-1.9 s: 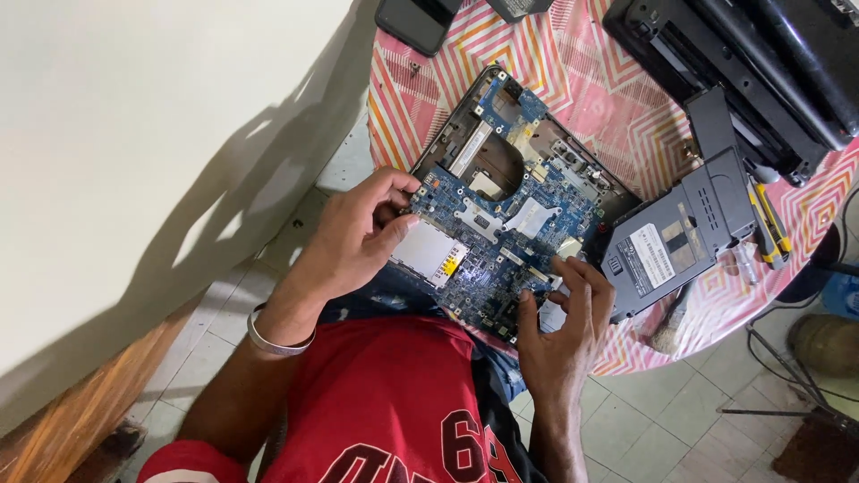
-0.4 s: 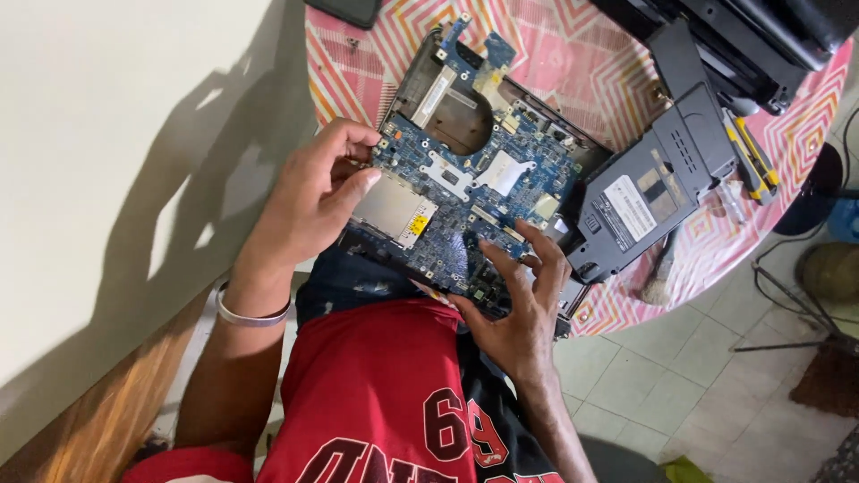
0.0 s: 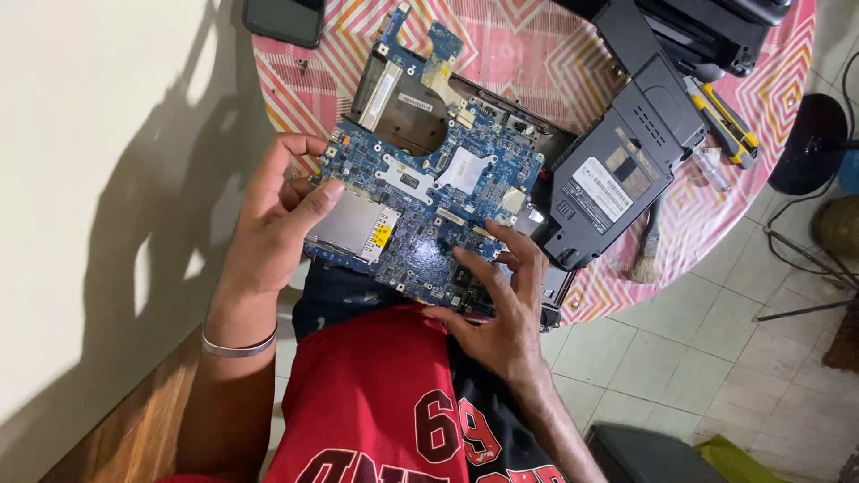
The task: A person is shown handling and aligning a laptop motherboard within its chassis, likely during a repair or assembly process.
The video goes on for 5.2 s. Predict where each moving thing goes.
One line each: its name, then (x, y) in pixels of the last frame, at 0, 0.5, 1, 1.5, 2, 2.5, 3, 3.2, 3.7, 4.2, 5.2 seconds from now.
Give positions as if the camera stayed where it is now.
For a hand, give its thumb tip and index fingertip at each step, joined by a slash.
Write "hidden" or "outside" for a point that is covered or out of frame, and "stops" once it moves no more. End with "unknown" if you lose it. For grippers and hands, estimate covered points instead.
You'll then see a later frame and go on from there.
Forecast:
blue laptop motherboard: (424, 192) (416, 196) (416, 191) (413, 191) (412, 190) (421, 198) (407, 213) (409, 221) (410, 213) (416, 203) (411, 195)
black plastic laptop cover panel with white label: (628, 158) (628, 158) (616, 154) (608, 151) (605, 147) (679, 159) (720, 266) (676, 304) (586, 295) (582, 260) (588, 244)
left hand: (332, 184)/(327, 155) (325, 189)/(318, 160) (319, 181)/(313, 149) (315, 181)/(309, 148) (315, 182)/(308, 149) (331, 177)/(327, 151) (331, 137)/(349, 108) (359, 121)/(391, 95) (416, 117)/(443, 106) (417, 106)/(431, 97) (337, 120)/(329, 118)
right hand: (423, 308)/(454, 252) (673, 192)/(699, 186) (656, 155)/(677, 155) (642, 144)/(676, 145) (636, 134)/(681, 132) (738, 156)/(754, 135) (765, 275)/(765, 224) (715, 313)/(705, 283) (631, 299)/(638, 264) (617, 264)/(627, 271) (627, 247)/(632, 241)

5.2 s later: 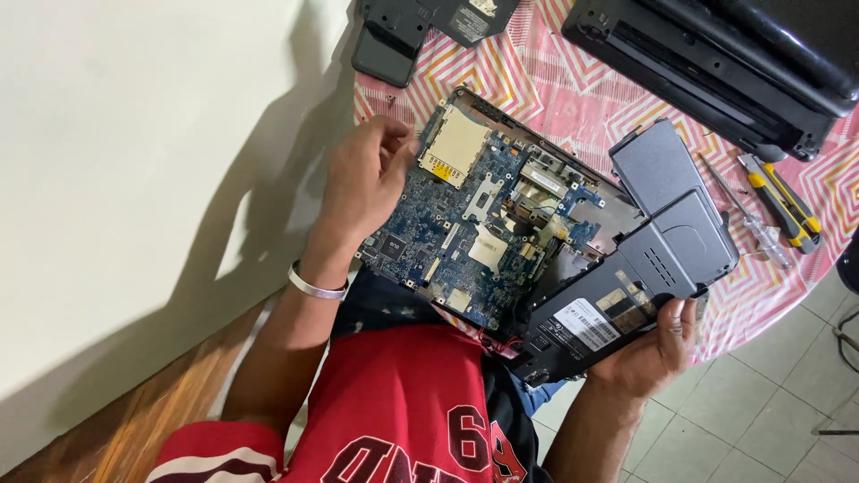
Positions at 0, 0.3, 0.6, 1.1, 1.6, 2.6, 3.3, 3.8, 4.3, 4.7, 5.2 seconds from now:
blue laptop motherboard: (468, 219) (471, 216) (476, 214) (481, 226) (479, 222) (477, 221) (464, 224) (468, 223) (470, 234) (461, 245) (456, 264)
black plastic laptop cover panel with white label: (631, 293) (631, 289) (629, 287) (630, 282) (636, 283) (641, 285) (640, 286) (640, 281) (648, 286) (690, 288) (705, 278)
left hand: (417, 144)/(410, 142) (427, 149)/(423, 149) (435, 142)/(431, 141) (437, 160)/(434, 152) (412, 203)/(415, 175) (423, 173)/(417, 173) (414, 165)/(413, 176) (412, 154)/(411, 174) (407, 171)/(389, 191) (371, 212)/(365, 231) (366, 237)/(361, 257)
right hand: (672, 302)/(678, 297) (672, 301)/(676, 300) (671, 298)/(681, 270) (673, 297)/(683, 257) (676, 295)/(681, 260) (686, 299)/(689, 265) (684, 301)/(692, 272) (681, 295)/(688, 269) (688, 300)/(689, 281) (736, 303)/(741, 265) (750, 294)/(745, 275)

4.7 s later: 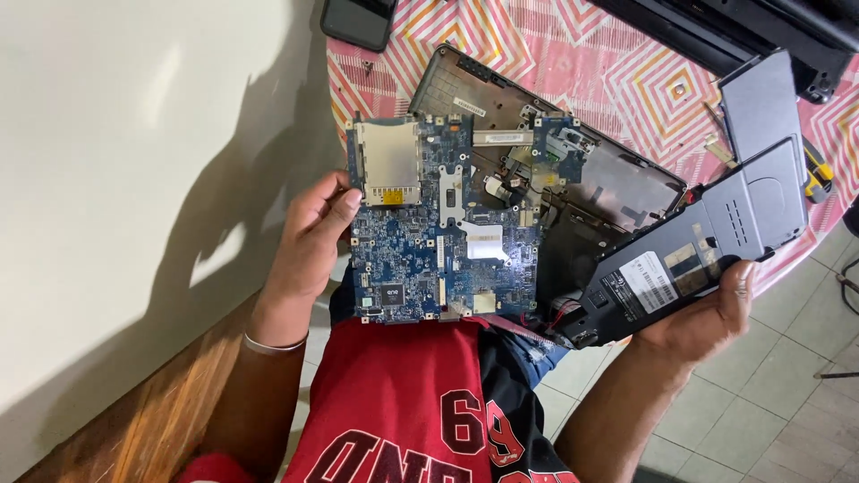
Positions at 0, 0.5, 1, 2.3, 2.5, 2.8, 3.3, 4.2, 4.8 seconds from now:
blue laptop motherboard: (452, 221) (449, 242) (479, 254) (429, 217) (435, 213) (437, 225) (448, 260) stops
black plastic laptop cover panel with white label: (695, 250) (711, 238) (721, 265) (724, 177) (733, 186) (728, 189) (730, 198) stops
left hand: (355, 193)/(350, 214) (352, 220)/(349, 241) (382, 215)/(383, 231) (351, 270)/(355, 247) (365, 280)/(342, 246) (371, 284)/(356, 298) (381, 319)/(379, 314) (377, 315)/(380, 277) (380, 321)/(385, 290)
right hand: (745, 264)/(750, 223) (759, 252)/(754, 232) (771, 286)/(769, 246) (769, 198)/(784, 187) (773, 205)/(782, 215) (769, 209)/(783, 198) (768, 212)/(776, 209) (776, 217)/(783, 197) (777, 221)/(782, 203)

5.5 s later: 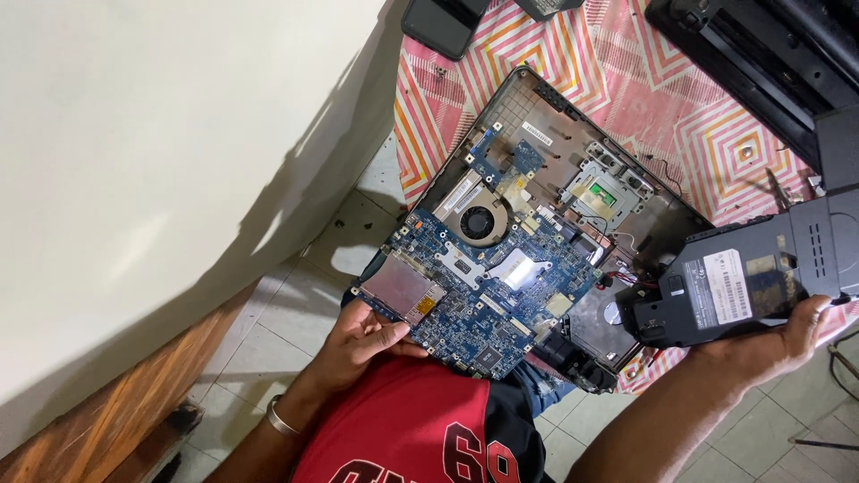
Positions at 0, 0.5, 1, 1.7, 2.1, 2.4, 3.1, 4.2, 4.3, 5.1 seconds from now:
blue laptop motherboard: (481, 276) (482, 271) (482, 264) (479, 262) (489, 256) (509, 246) (517, 234) (505, 233) (507, 235) (499, 239)
black plastic laptop cover panel with white label: (770, 272) (755, 264) (752, 260) (742, 261) stops
left hand: (404, 327)/(413, 294) (405, 324)/(413, 287) (404, 319)/(411, 270) (399, 317)/(406, 275) (410, 309)/(414, 283) (428, 297)/(435, 271) (440, 294)/(444, 280) (442, 289)/(446, 278) (442, 289)/(447, 279) (438, 298)/(448, 293)
right hand: (817, 300)/(822, 273) (803, 284)/(808, 279) (774, 284)/(787, 294) (755, 309)/(801, 292) (648, 277)/(665, 259) (632, 242)/(635, 224) (621, 223)/(629, 215) (499, 237)/(534, 174) (508, 228)/(539, 172) (519, 205)/(534, 174)

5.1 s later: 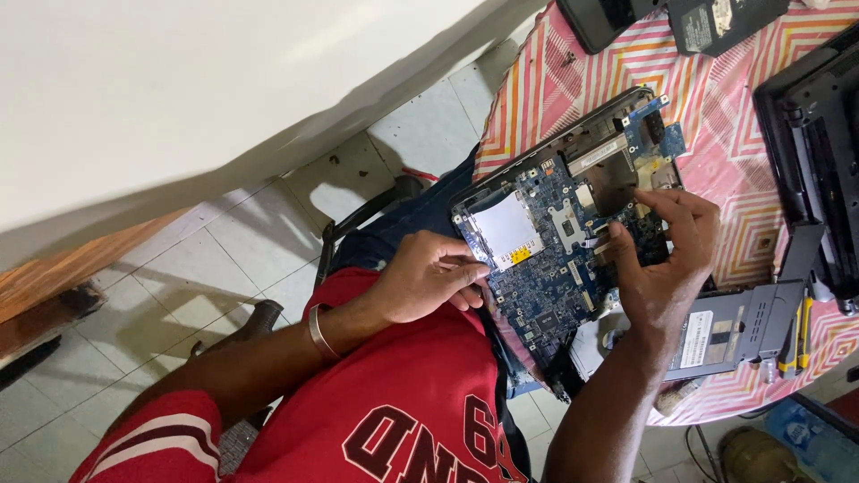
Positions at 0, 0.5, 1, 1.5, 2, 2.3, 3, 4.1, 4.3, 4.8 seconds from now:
blue laptop motherboard: (574, 241) (569, 242) (577, 238) (585, 239) (603, 235) (610, 226) (615, 236) (621, 264) (611, 270) (705, 339)
left hand: (487, 275)/(491, 273) (484, 271)/(472, 279) (460, 223)/(466, 197) (473, 219)/(481, 189) (487, 217)/(499, 191) (500, 201)/(517, 180) (499, 231)/(532, 177) (518, 241)/(531, 216) (505, 254)/(514, 219) (729, 344)/(712, 326)
right hand: (615, 218)/(638, 195) (618, 213)/(640, 188) (622, 201)/(642, 181) (640, 203)/(669, 179) (672, 195)/(688, 168) (674, 189)/(694, 165) (683, 217)/(708, 187) (677, 317)/(730, 287) (628, 361)/(688, 322) (638, 358)/(701, 344)

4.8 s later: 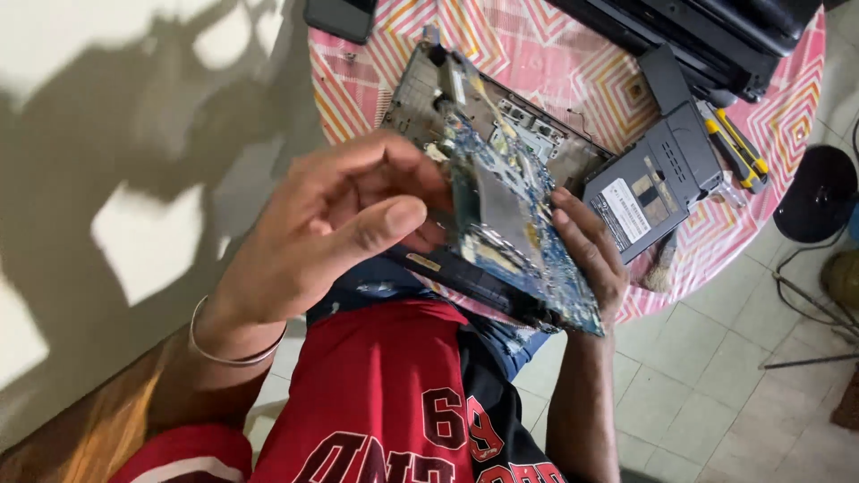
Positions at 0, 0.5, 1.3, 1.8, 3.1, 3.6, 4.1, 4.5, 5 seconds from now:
blue laptop motherboard: (513, 215) (537, 233) (610, 120) (578, 111) (455, 156) stops
black plastic laptop cover panel with white label: (651, 185) (651, 185) (651, 185) (650, 188) (661, 200) (647, 212) (646, 215) (647, 216) (637, 204)
left hand: (415, 217)/(439, 208) (432, 153)/(512, 156) (524, 131)/(514, 115) (513, 101)/(534, 50) (419, 141)/(392, 108) (418, 147)/(386, 95) (419, 153)/(391, 100) (422, 147)/(402, 100) (419, 164)/(385, 92)
right hand: (531, 260)/(561, 217) (565, 278)/(582, 225) (673, 227)/(703, 211) (654, 225)/(690, 223) (679, 243)/(715, 228) (667, 255)/(702, 244) (657, 261)/(687, 246) (633, 228)/(672, 219) (559, 225)/(612, 181)

